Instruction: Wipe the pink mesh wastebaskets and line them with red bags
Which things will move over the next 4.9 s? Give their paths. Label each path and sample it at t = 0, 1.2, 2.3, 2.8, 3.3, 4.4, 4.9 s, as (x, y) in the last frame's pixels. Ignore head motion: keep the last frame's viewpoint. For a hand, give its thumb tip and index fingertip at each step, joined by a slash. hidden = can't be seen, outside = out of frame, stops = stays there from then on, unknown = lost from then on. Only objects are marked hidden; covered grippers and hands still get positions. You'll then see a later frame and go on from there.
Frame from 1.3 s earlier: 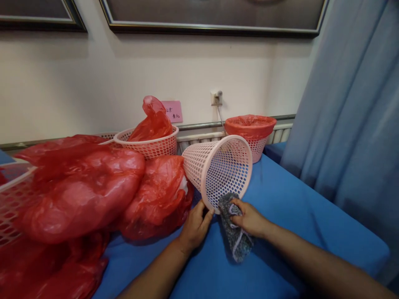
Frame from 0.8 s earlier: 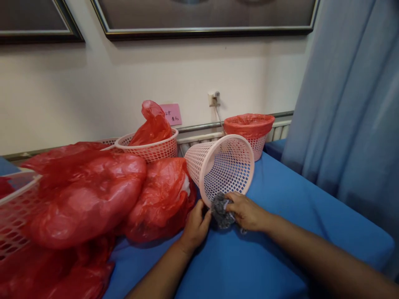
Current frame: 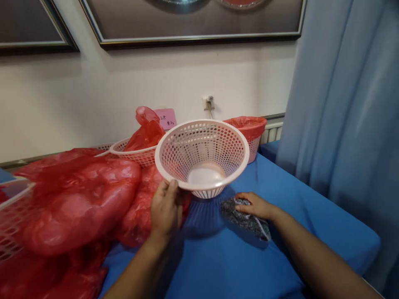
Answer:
pink mesh wastebasket: (203, 159) (222, 171) stops
grey cleaning cloth: (245, 219) (226, 265) stops
red plastic bag: (56, 274) (56, 274) hidden (182, 217) (187, 212) (195, 205) (194, 212)
left hand: (177, 180)/(180, 179) outside unknown
right hand: (235, 208)/(232, 204) (221, 243)/(215, 223) (202, 288)/(188, 278) (194, 232)/(188, 223) (219, 209)/(215, 215) (193, 258)/(199, 203) (227, 203)/(222, 198)

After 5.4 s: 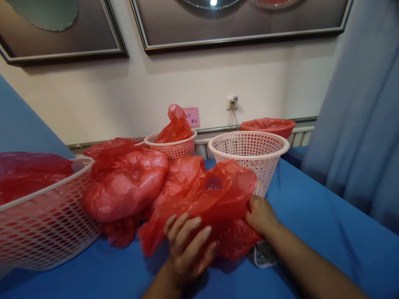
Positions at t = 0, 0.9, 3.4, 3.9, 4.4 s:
red plastic bag: (209, 208) (197, 230) (199, 237) (212, 237) (198, 235)
left hand: (201, 234)/(203, 229) (78, 219)/(76, 232) (102, 237)/(87, 234) (154, 264)/(156, 256) (44, 284)/(49, 285)
right hand: (246, 207)/(241, 204) (264, 202)/(253, 186) unknown

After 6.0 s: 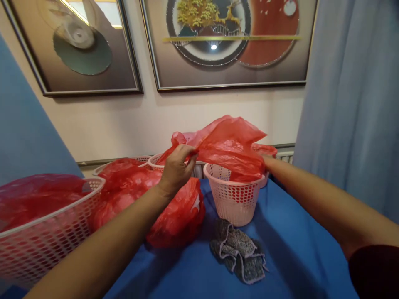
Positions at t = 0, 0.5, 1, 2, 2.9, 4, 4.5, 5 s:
red plastic bag: (228, 147) (230, 161) (240, 160) (236, 165) (235, 166) (236, 167) (236, 166) (236, 171)
left hand: (196, 154)/(198, 154) (220, 154)/(221, 156) (221, 165)/(224, 166) (225, 190)/(222, 193) (219, 187)/(218, 189) (207, 184)/(213, 176) (211, 171)/(205, 169) (208, 183)/(202, 178)

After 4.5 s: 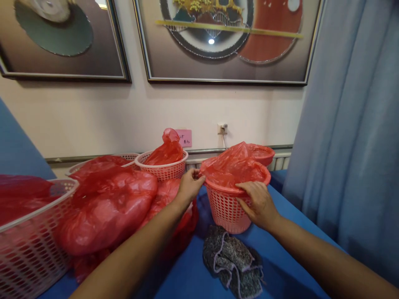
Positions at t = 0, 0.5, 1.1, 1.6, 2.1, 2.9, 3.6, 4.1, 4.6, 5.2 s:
pink mesh wastebasket: (232, 205) (232, 205) (231, 202) (229, 202) (231, 204) (233, 204) (233, 205) (228, 196) (224, 198) (225, 200)
red plastic bag: (235, 171) (234, 175) (235, 173) (233, 173) (233, 173) (237, 177) (233, 176) (232, 171) (226, 171) (225, 174)
left hand: (207, 176)/(200, 173) (202, 188)/(196, 182) (203, 181)/(203, 176) unknown
right hand: (240, 197)/(237, 186) (254, 198)/(252, 194) (243, 202)/(236, 189) (232, 193)/(231, 189) (242, 197)/(243, 194) (254, 200)/(258, 195) (257, 188)/(258, 184) (225, 192)/(223, 183) (225, 190)/(228, 189) (237, 192)/(244, 190)

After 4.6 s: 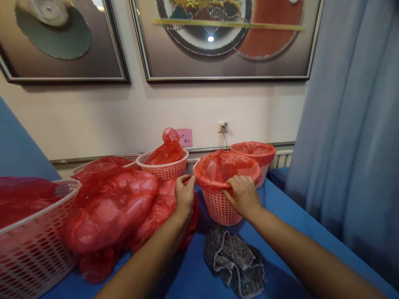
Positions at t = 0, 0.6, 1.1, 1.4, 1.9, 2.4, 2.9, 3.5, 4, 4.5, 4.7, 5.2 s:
pink mesh wastebasket: (224, 197) (224, 199) (226, 200) (225, 200) (225, 200) (223, 200) (219, 199) (217, 194) (216, 198) stops
red plastic bag: (226, 169) (225, 172) (227, 174) (227, 173) (226, 173) (223, 172) (219, 171) (218, 169) (217, 171) stops
left hand: (196, 178)/(191, 178) (193, 186)/(192, 188) (193, 186)/(194, 189) (194, 175)/(194, 183) (197, 181)/(194, 183) (203, 183)/(198, 188) (196, 195)/(194, 195) (200, 184)/(195, 185) (186, 176)/(184, 182) (190, 189)/(188, 192) (187, 189)/(185, 189) (189, 185)/(186, 182)
right hand: (225, 189)/(228, 188) (237, 190)/(244, 188) (248, 193)/(254, 189) (245, 193)/(251, 190) (243, 194)/(249, 191) (242, 191)/(236, 180) (223, 187)/(216, 185) (228, 187)/(231, 188) (233, 184)/(238, 186) (233, 187)/(238, 189) (236, 187)/(240, 188) (239, 189)/(241, 171)

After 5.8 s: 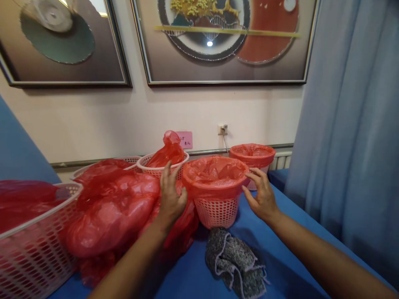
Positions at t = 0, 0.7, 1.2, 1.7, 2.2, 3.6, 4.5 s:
left hand: (185, 190)/(183, 173) (192, 183)/(185, 175) (189, 192)/(184, 180) (190, 185)/(194, 189) (192, 189)/(209, 183) (205, 170)/(202, 173) (186, 186)/(187, 187)
right hand: (246, 188)/(245, 176) (237, 189)/(238, 190) (245, 189)/(243, 186) (247, 186)/(241, 178) (236, 195)/(233, 196) (240, 191)/(237, 191) (244, 185)/(249, 180)

